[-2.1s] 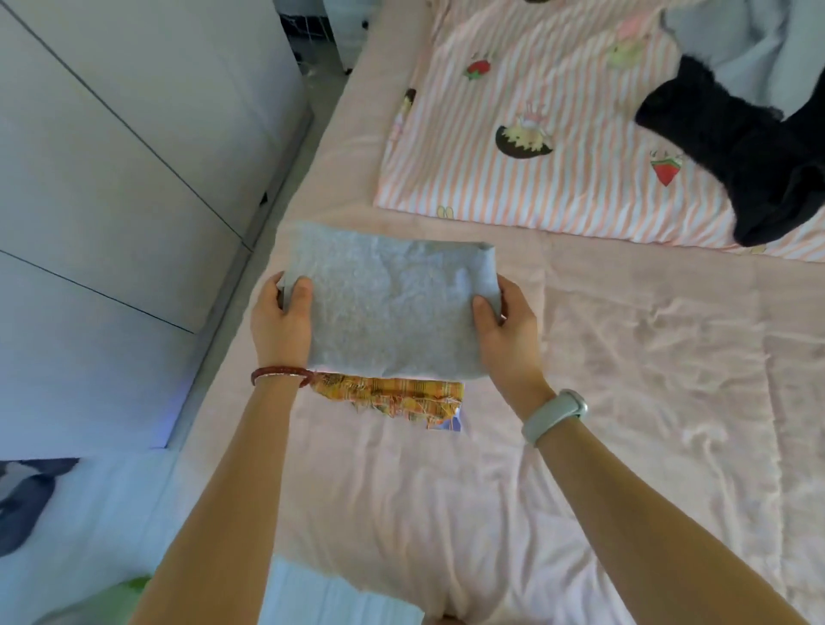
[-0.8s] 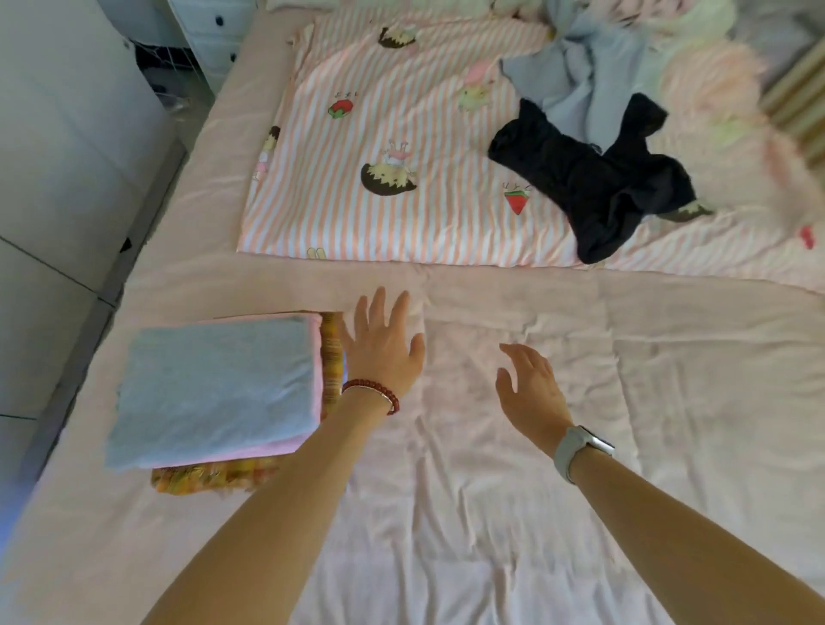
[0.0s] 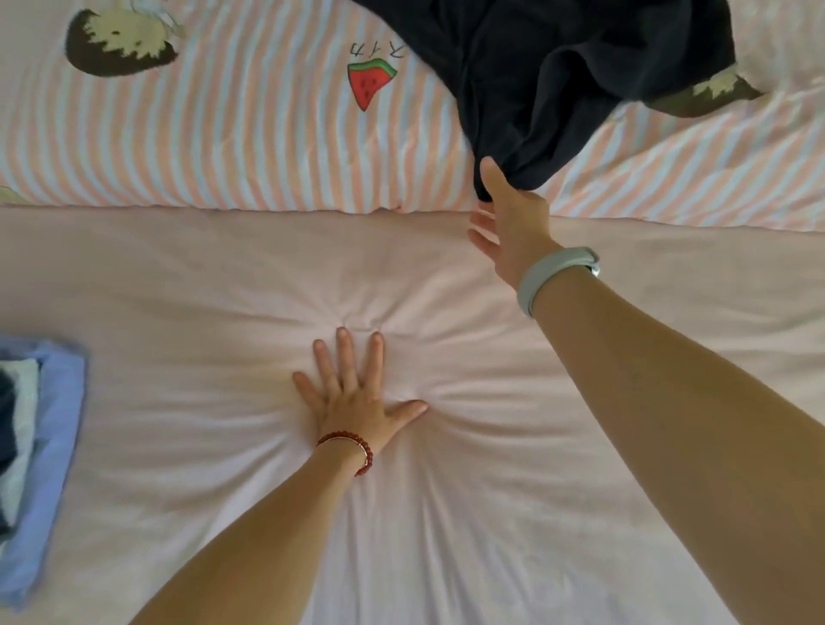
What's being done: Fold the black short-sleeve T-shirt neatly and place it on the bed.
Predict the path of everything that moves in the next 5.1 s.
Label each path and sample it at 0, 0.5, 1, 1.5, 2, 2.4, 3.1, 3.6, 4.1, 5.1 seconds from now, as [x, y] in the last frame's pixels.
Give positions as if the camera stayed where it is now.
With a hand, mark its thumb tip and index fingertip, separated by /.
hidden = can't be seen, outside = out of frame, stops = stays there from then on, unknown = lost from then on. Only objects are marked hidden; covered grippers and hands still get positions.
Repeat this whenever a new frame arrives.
black short-sleeve T-shirt: [554, 58] [540, 96] [474, 335] [428, 505] [419, 574] [414, 565] [364, 244] [385, 351] [391, 397] [398, 372]
left hand: [425, 395]/[367, 331] [419, 398]/[377, 330] [438, 527]/[416, 465] outside outside/[248, 587] [332, 568]/[306, 493] unknown
right hand: [478, 168]/[475, 195] [525, 294]/[511, 305] outside outside/[475, 569] outside [473, 606]/[484, 588] unknown

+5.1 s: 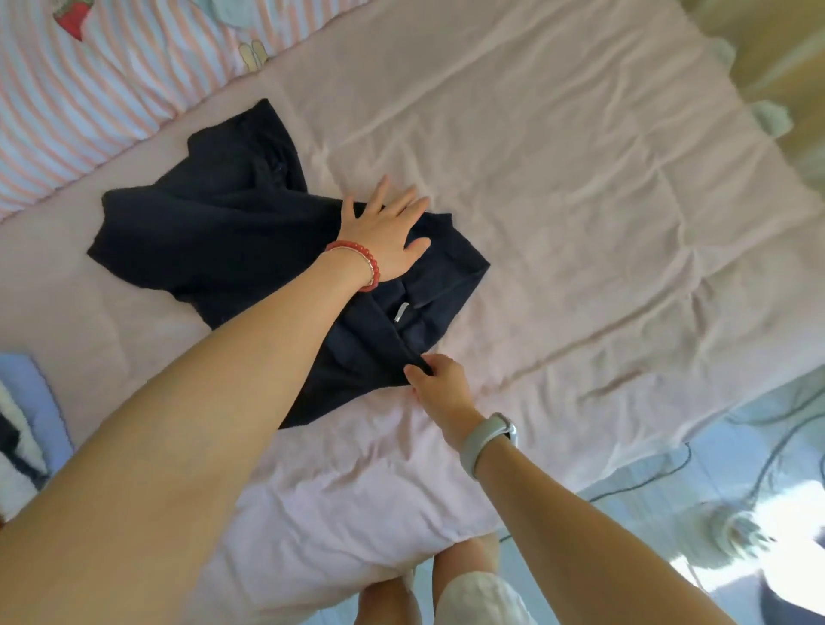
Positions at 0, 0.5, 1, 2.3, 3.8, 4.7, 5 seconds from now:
black short-sleeve T-shirt: [290, 258] [390, 279] [117, 382] [320, 374] [353, 335] [360, 345] [365, 339]
left hand: [422, 235]/[423, 193] [440, 205]/[434, 200] unknown
right hand: [410, 366]/[409, 374] [568, 287]/[557, 283] [512, 205]/[469, 266] [360, 181]/[346, 133] [494, 383]/[499, 378] [480, 297]/[489, 284] [464, 205]/[471, 208]

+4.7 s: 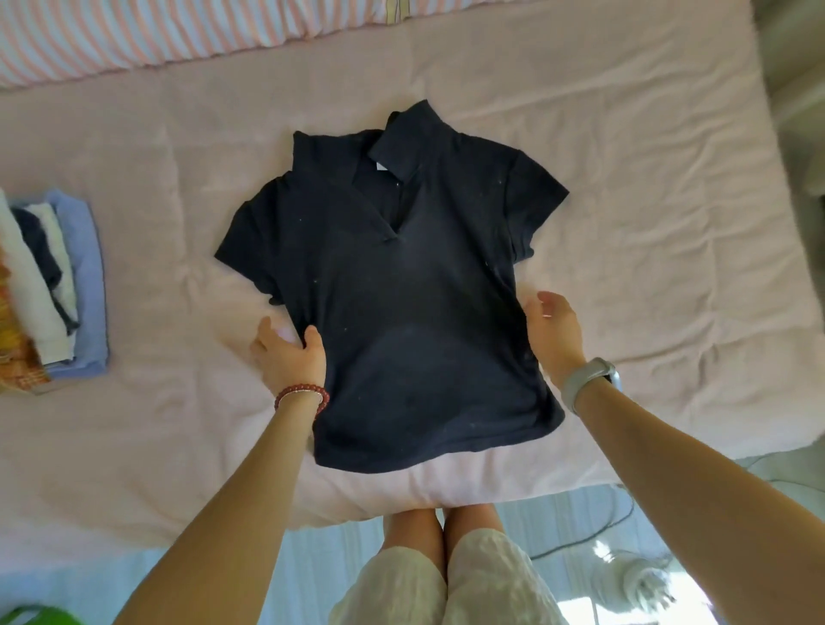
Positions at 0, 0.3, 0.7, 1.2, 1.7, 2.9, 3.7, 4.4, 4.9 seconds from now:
black short-sleeve T-shirt: [410, 303] [414, 300] [411, 297] [410, 287] [391, 295] [401, 296] [404, 293] [419, 351] [420, 372]
left hand: [309, 324]/[270, 316] [412, 284]/[398, 234] [468, 298]/[468, 234] [461, 280]/[457, 236] [255, 278]/[230, 292] [355, 249]/[339, 215] [327, 149]/[317, 147] [340, 441]/[365, 408] [378, 470]/[364, 488]
right hand: [532, 296]/[538, 288] [543, 213]/[544, 218] [572, 168]/[576, 175] [524, 171]/[520, 184] [433, 230]/[433, 209] [412, 230]/[420, 203] [423, 125]/[441, 119] [509, 375]/[480, 363] [513, 438]/[523, 440]

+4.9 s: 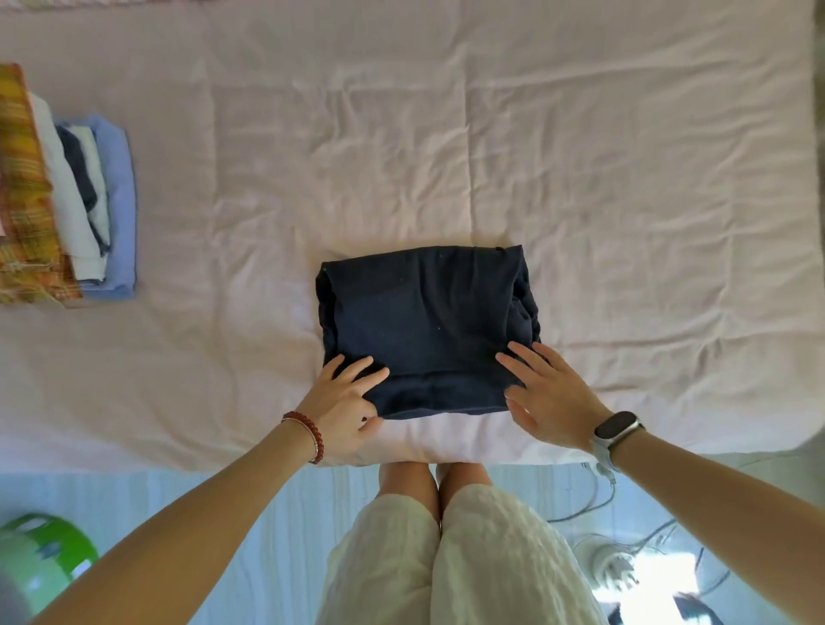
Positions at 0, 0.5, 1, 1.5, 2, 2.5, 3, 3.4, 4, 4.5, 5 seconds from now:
black short-sleeve T-shirt: [429, 331] [427, 327] [433, 323] [388, 336] [372, 341] [373, 339] [377, 336] [374, 336] [374, 335] [376, 332] [389, 302]
left hand: [380, 416]/[364, 432] [397, 311]/[379, 268] [440, 365]/[430, 320] [340, 329]/[359, 324] [330, 356]/[347, 371] [350, 361]/[332, 367] [329, 309]/[332, 316] [319, 264]/[326, 274] [311, 249]/[315, 252] [342, 296]/[341, 300] [319, 290]/[278, 281]
right hand: [511, 402]/[519, 407] [457, 308]/[450, 270] [511, 320]/[532, 307] [403, 333]/[408, 279] [377, 300]/[361, 275] [360, 275]/[361, 238] [413, 266]/[416, 236] [410, 253]/[404, 242] [422, 242]/[417, 231] [402, 355]/[407, 346] [496, 279]/[488, 269]

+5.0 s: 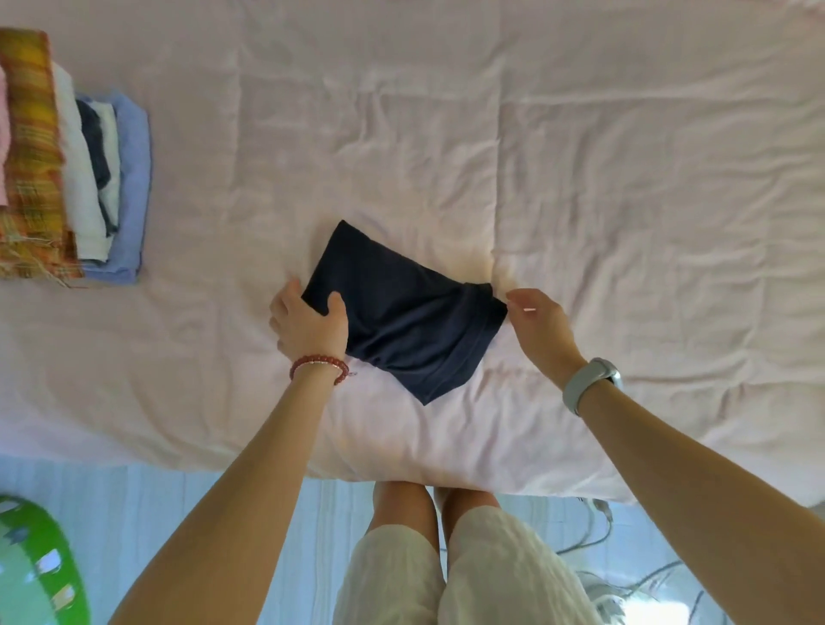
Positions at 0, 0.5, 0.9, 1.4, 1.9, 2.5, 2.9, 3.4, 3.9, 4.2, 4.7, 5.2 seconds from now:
black short-sleeve T-shirt: [402, 313] [403, 315] [399, 311] [403, 313] [405, 315] [403, 313] [389, 305] [385, 329] [386, 331] [376, 351] outside outside
left hand: [331, 293]/[288, 280] [340, 226]/[341, 236] [335, 234]/[326, 241] [328, 254]/[320, 264] [325, 255]/[317, 266] [330, 286]/[315, 283] [328, 265]/[327, 249] [329, 246]/[309, 229] [357, 373]/[374, 392] [300, 367]/[299, 372] outside outside
right hand: [516, 300]/[507, 288] [500, 286]/[499, 302] [514, 274]/[514, 267] [473, 332]/[474, 337] [464, 382]/[460, 388] [416, 429]/[410, 410] [418, 287]/[436, 254] [460, 322]/[468, 305] [380, 241]/[391, 233] [415, 281]/[418, 290] [36, 218]/[54, 213] outside

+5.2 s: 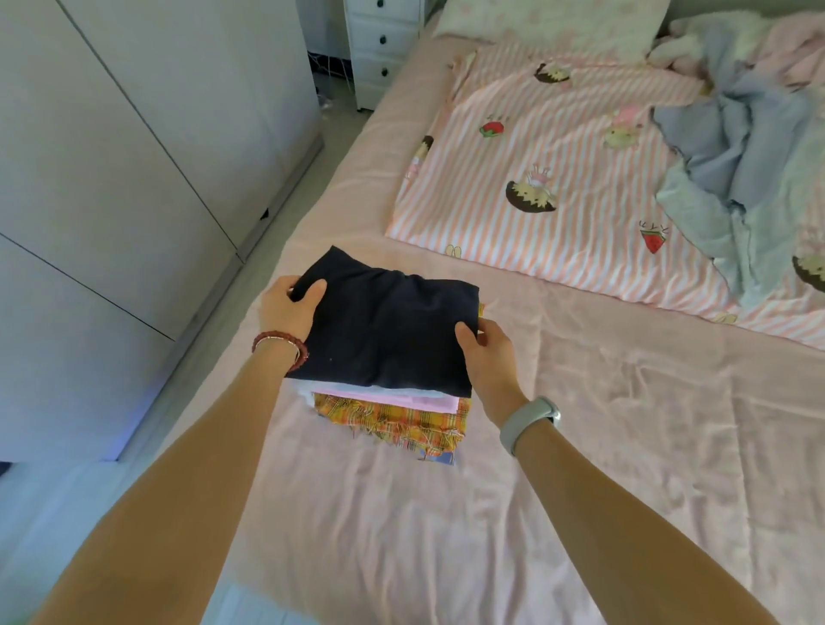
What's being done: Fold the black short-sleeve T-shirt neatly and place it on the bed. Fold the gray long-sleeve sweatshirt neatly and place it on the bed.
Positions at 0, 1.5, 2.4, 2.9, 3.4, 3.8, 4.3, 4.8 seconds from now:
left hand: [320, 278]/[307, 278] outside outside outside outside outside outside [785, 128]/[773, 134]
right hand: [462, 320]/[458, 322] outside outside outside outside outside outside [823, 119]/[806, 106]

